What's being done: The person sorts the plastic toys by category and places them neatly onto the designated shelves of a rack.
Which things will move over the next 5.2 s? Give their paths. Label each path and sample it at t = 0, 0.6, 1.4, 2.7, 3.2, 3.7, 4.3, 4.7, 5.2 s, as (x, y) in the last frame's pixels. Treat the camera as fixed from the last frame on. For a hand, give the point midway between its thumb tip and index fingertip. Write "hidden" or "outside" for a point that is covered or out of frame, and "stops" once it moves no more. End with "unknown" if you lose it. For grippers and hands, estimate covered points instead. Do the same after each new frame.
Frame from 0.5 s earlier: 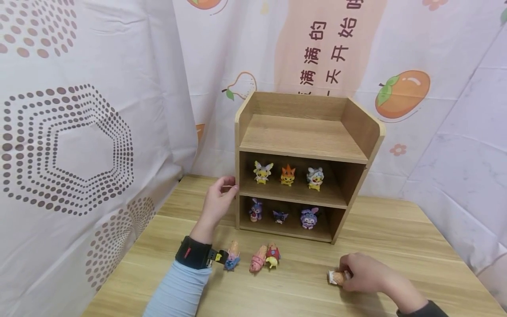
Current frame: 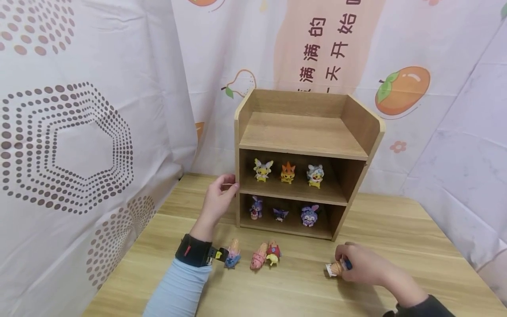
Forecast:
blue and white ice cream cone toy with cherry: (338, 268) (340, 257) (342, 230) (334, 177) (323, 156) (312, 132) (287, 122) (273, 123) (265, 124)
right hand: (346, 272) (343, 259) (344, 234) (340, 176) (328, 153) (316, 129) (292, 117) (277, 116) (268, 116)

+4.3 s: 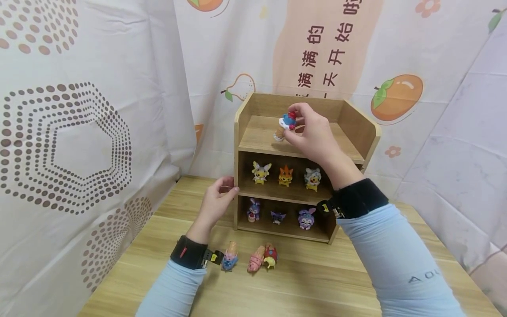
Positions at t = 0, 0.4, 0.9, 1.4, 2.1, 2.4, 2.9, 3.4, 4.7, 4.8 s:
blue and white ice cream cone toy with cherry: (286, 125) (273, 126) (265, 126) (265, 128) (265, 127) (263, 127) stops
right hand: (291, 120) (276, 119) (268, 119) (277, 119) (269, 120) (269, 123) (268, 120) (268, 125) (274, 119) (277, 118)

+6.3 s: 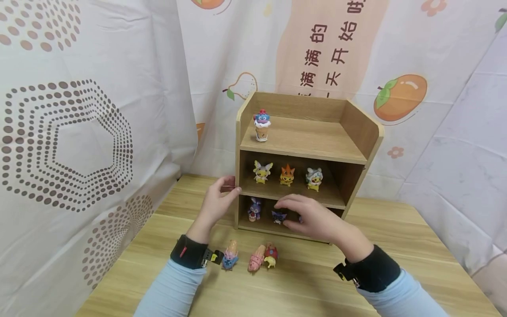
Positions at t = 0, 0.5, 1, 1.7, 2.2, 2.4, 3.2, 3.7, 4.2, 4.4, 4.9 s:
yellow-green alien red cone toy: (271, 256) (271, 256) (271, 256) (272, 258) (274, 259) (274, 259) (272, 253) (272, 241) (272, 226) (274, 218) (286, 194)
right hand: (284, 217) (281, 242) (276, 254) (279, 258) (279, 260) (278, 262) (277, 260) (274, 248) (274, 232) (277, 223) (289, 199)

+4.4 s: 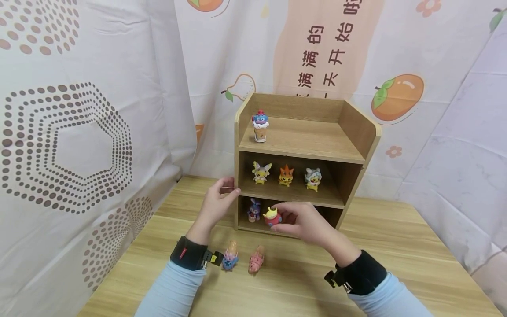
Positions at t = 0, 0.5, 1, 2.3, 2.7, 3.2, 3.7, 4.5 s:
yellow-green alien red cone toy: (273, 217) (284, 194) (291, 174) (296, 125) (290, 123) (284, 128) (283, 128) (280, 127)
right hand: (276, 223) (288, 199) (295, 178) (300, 123) (295, 120) (290, 123) (289, 123) (285, 125)

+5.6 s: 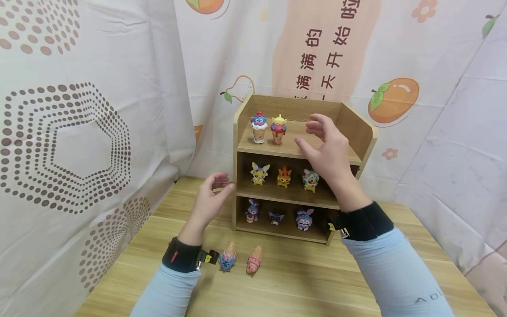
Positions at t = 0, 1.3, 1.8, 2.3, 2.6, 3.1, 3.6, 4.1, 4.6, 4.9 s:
left hand: (235, 181) (257, 208) (263, 221) (257, 233) (249, 241) (240, 253) (234, 265) stops
right hand: (309, 127) (378, 177) (361, 186) (353, 190) stops

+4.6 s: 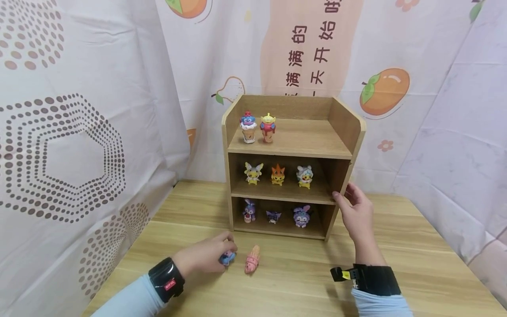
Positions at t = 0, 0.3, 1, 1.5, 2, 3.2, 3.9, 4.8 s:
blue Stitch ice cream cone toy: (227, 257) (229, 257) (231, 251) (232, 246) (237, 236) (255, 201) (267, 172) (283, 135)
left hand: (233, 264) (234, 263) (237, 255) (238, 251) (244, 241) (260, 199) (272, 169) (291, 132)

